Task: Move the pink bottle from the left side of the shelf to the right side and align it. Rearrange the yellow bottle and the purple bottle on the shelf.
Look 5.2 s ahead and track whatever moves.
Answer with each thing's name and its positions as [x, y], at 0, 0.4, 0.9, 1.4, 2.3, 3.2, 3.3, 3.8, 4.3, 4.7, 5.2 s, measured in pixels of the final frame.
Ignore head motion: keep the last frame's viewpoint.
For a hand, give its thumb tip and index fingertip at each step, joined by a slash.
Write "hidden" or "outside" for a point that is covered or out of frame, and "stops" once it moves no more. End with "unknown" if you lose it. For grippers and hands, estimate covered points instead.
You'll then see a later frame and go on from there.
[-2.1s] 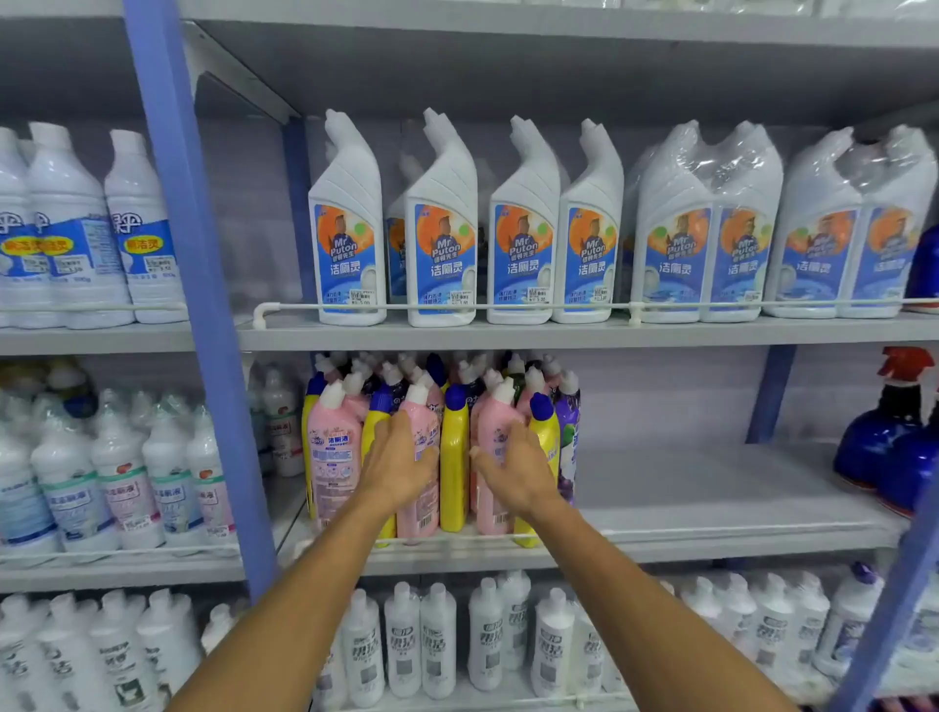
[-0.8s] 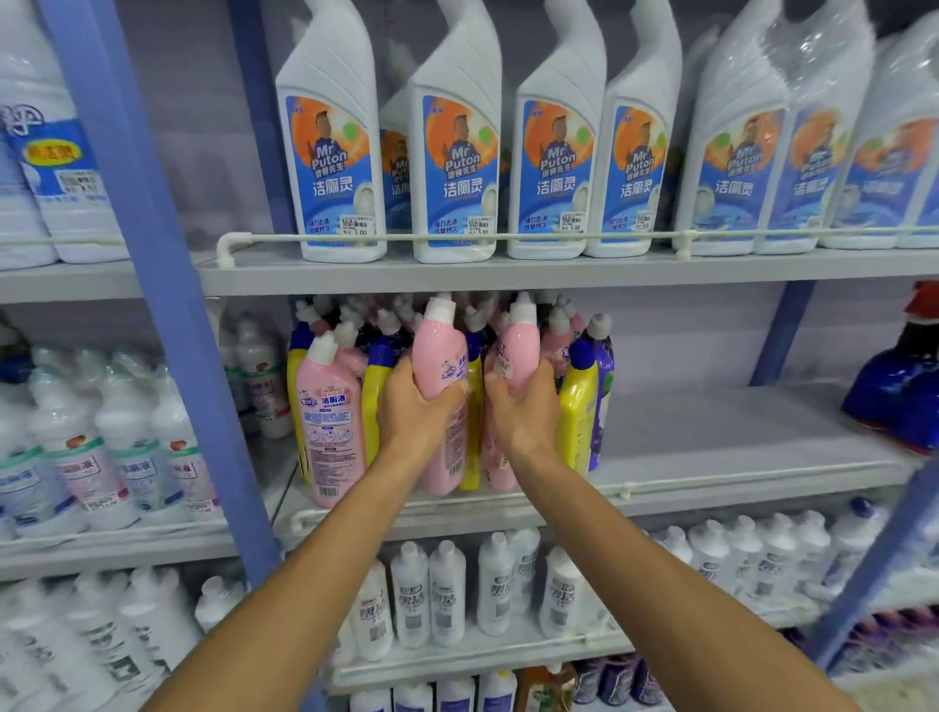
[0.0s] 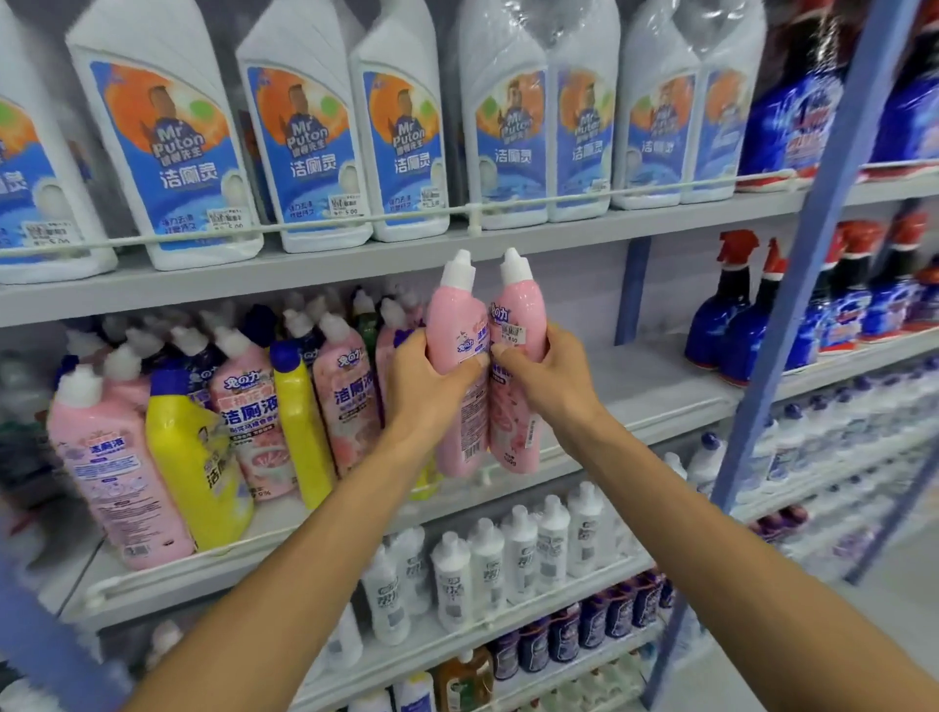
pink toilet cleaner bottle: [459, 367] [581, 328] [609, 343] [597, 335] [574, 331] [572, 315] stops
pink toilet cleaner bottle: [516, 364] [630, 316] [657, 333] [636, 325] [627, 321] [615, 306] [610, 306] stops
left hand: [487, 358]/[459, 343] [599, 334]/[575, 314] [619, 339]/[599, 329] [616, 334]/[577, 308] [594, 354]/[565, 339] [589, 333]/[563, 332] [588, 331]/[562, 332] [586, 332]/[559, 331] [569, 333]/[541, 332] [547, 353]/[517, 352] [435, 404]/[416, 391]
right hand: [498, 351]/[506, 337] [619, 320]/[626, 301] [651, 328]/[652, 312] [632, 332]/[637, 312] [628, 348]/[629, 328] [615, 331]/[615, 313] [611, 331]/[611, 317] [605, 331]/[606, 319] [625, 310]/[616, 323] [623, 328]/[617, 331] [499, 357]/[491, 355]

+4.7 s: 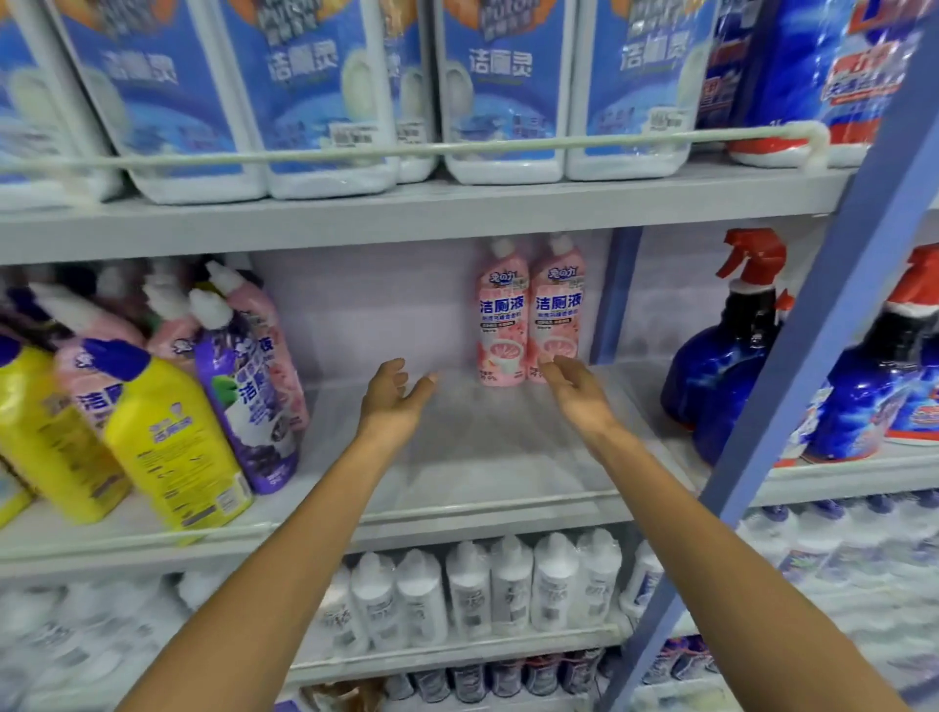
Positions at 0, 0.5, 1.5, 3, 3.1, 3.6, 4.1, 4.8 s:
yellow bottle with blue cap: [173, 445] [173, 445] [312, 350] [323, 341] stops
purple toilet cleaner bottle: [246, 399] [246, 399] [368, 359] [369, 340] [369, 340] [357, 341] [361, 332] [361, 332]
pink toilet cleaner bottle: [176, 341] [176, 341] [176, 341] [199, 389] [196, 391] [132, 421] [125, 417] [241, 389]
pink toilet cleaner bottle: [271, 345] [271, 345] [271, 345] [271, 345] [271, 345] [271, 345] [245, 354] [360, 372]
left hand: [432, 374]/[405, 363] [110, 454]/[92, 430] [322, 366]/[296, 374] [218, 347]/[192, 362] [220, 362]/[190, 363] [160, 413]/[114, 410] [160, 419]/[113, 413] [275, 400]/[239, 389]
right hand: [544, 356]/[552, 354] [276, 388]/[305, 375] [347, 331]/[363, 319] [349, 329]/[361, 310] [348, 329]/[361, 310] [325, 257]/[344, 245] [218, 337]/[255, 321] [345, 379]/[373, 357]

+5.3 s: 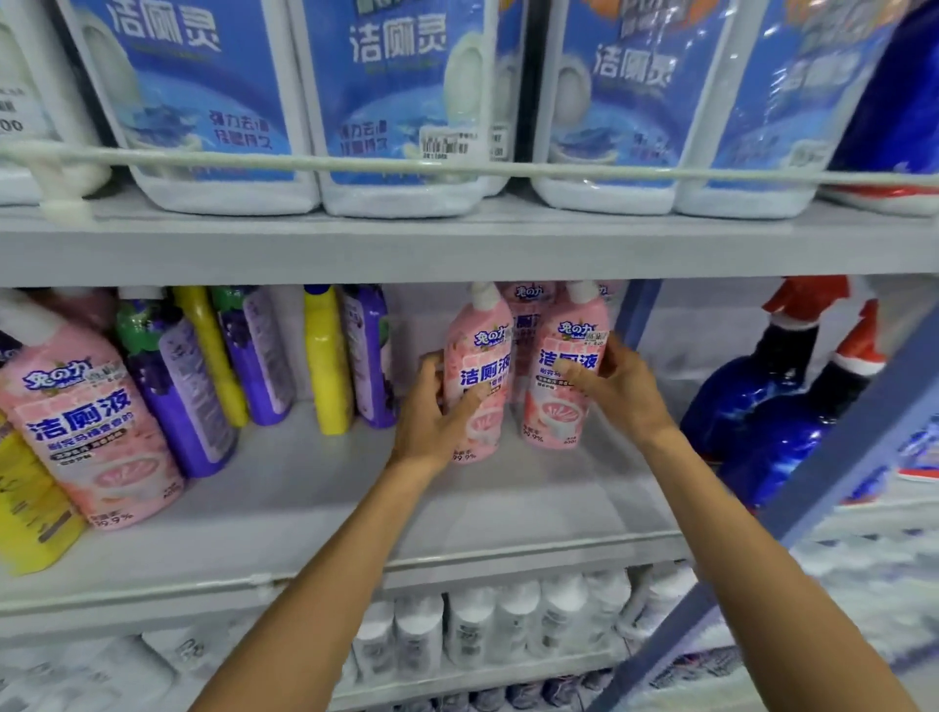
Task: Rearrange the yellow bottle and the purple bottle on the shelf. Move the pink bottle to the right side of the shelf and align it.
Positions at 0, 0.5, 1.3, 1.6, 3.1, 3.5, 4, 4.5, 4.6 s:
pink toilet cleaner bottle: [477, 377] [516, 350] [523, 346] [519, 345] [528, 333] stops
pink toilet cleaner bottle: [565, 370] [594, 353] [596, 348] [596, 346] [555, 363] stops
yellow bottle with blue cap: [29, 506] [29, 506] [29, 506] [29, 506] [29, 506] outside outside [151, 430] [153, 435]
pink toilet cleaner bottle: [88, 423] [88, 423] [88, 423] [88, 423] [88, 423] [71, 432] [96, 435] [246, 437] [243, 439]
left hand: [485, 387]/[458, 362] [521, 358]/[506, 328] [545, 360]/[520, 336] [534, 378]/[513, 358] [1, 532]/[10, 512] outside outside [122, 440]/[102, 407] [18, 410]/outside
right hand: [557, 368]/[574, 350] [586, 358]/[608, 335] [631, 310]/[585, 316] [577, 364]/[590, 344] [253, 459]/[283, 433] [33, 379]/[82, 321] [29, 442]/[101, 396] [209, 433]/[256, 407] [204, 435]/[253, 406]

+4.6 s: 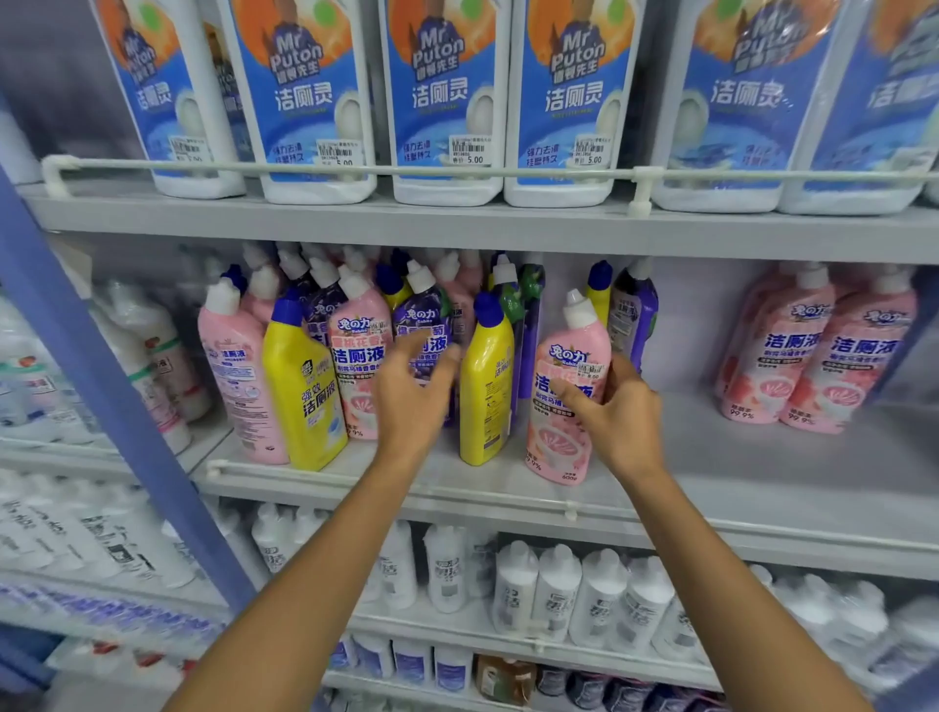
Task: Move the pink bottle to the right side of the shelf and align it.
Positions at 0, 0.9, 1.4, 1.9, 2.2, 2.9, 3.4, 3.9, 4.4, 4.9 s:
pink toilet cleaner bottle: [566, 393] [566, 392] [698, 380] [899, 389] [894, 391] [883, 369] [885, 369] [899, 368] stops
pink toilet cleaner bottle: [359, 357] [405, 384] [616, 396] [824, 382] [822, 382] [829, 363] [815, 361] [846, 360] stops
left hand: [453, 348]/[432, 332] [437, 373]/[414, 359] [631, 391]/[629, 365] [836, 383]/[795, 354] [814, 418]/[776, 382] [803, 398]/[770, 361] [786, 406]/[758, 378] [822, 386]/[776, 367] [811, 397]/[771, 381] [798, 405]/[767, 384]
right hand: [556, 383]/[583, 368] [550, 390]/[574, 377] [702, 376]/[712, 363] [905, 391]/[909, 375] [893, 428]/[919, 406] [878, 410]/[877, 387] [859, 390]/[876, 364] [872, 381]/[874, 359] [866, 387]/[863, 374] [866, 394]/[867, 384]

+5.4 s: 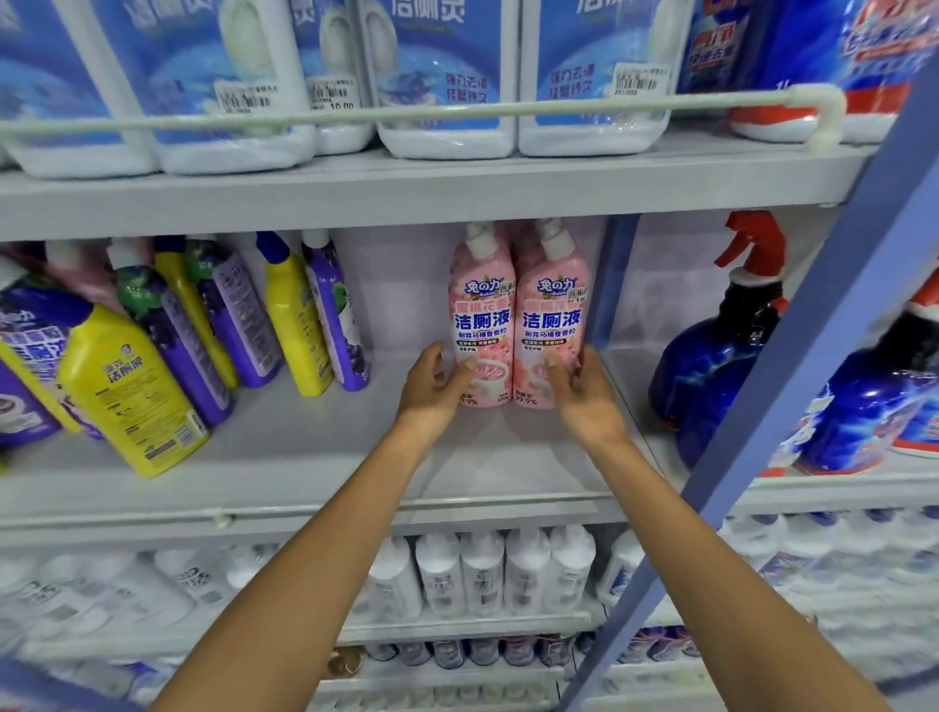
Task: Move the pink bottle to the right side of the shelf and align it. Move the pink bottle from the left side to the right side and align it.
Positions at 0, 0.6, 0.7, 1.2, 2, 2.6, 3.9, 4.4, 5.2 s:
pink toilet cleaner bottle: [552, 319] [543, 269] stops
pink toilet cleaner bottle: [483, 320] [475, 291] stops
yellow bottle with blue cap: outside outside outside outside [12, 391] [47, 418] stops
pink toilet cleaner bottle: outside outside outside outside outside outside [169, 395] [434, 357] [472, 358]
pink toilet cleaner bottle: outside outside outside outside outside outside [230, 382] [535, 356] [547, 363]
left hand: [475, 356]/[454, 341] [86, 480]/[75, 451] outside outside outside outside [206, 413]/[184, 376] [469, 362]/[423, 351] [511, 386]/[459, 337]
right hand: [541, 348]/[555, 349] [247, 421]/[287, 397] [152, 440]/[206, 409] outside outside outside [257, 365]/[279, 361] [534, 353]/[560, 338] [534, 364]/[567, 312]

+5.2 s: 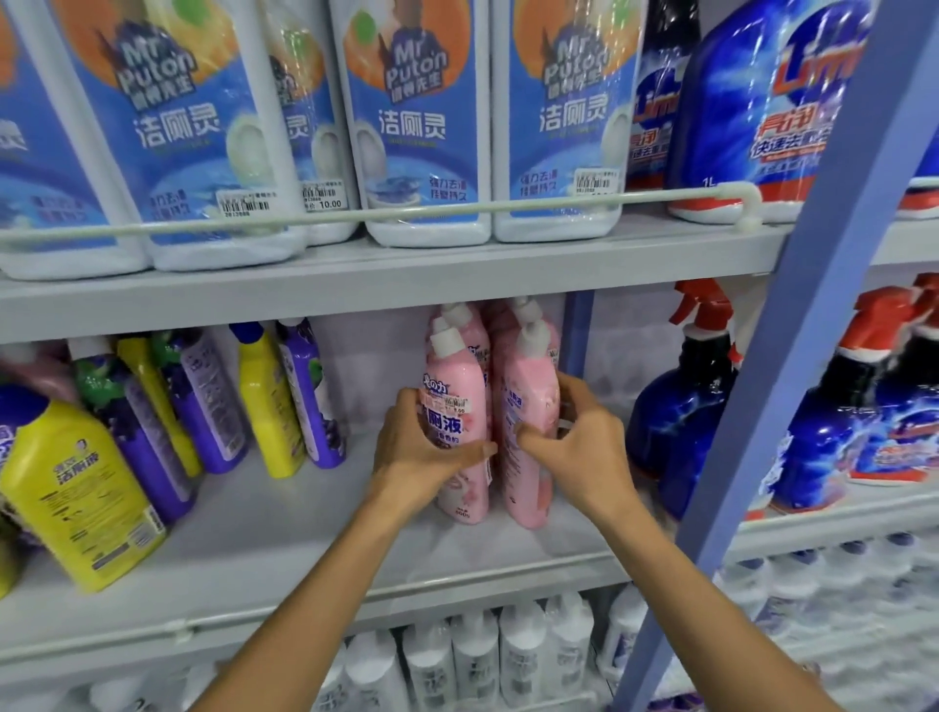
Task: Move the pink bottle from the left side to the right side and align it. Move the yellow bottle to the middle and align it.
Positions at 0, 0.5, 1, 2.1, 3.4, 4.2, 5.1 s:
pink toilet cleaner bottle: [455, 426] [463, 422] [473, 419] [474, 415] [465, 413] [284, 478] hidden
pink toilet cleaner bottle: [530, 426] [547, 431] [552, 416] [538, 411] [534, 404] [326, 513] hidden
left hand: [495, 451]/[439, 406] [477, 452]/[444, 413] [492, 433]/[450, 405] [416, 341]/[465, 345] [457, 416]/[432, 393] outside outside
right hand: [516, 428]/[543, 374] [514, 437]/[551, 372] [490, 402]/[562, 364] [573, 312]/[537, 320] [534, 415]/[540, 411] outside/[45, 523] outside

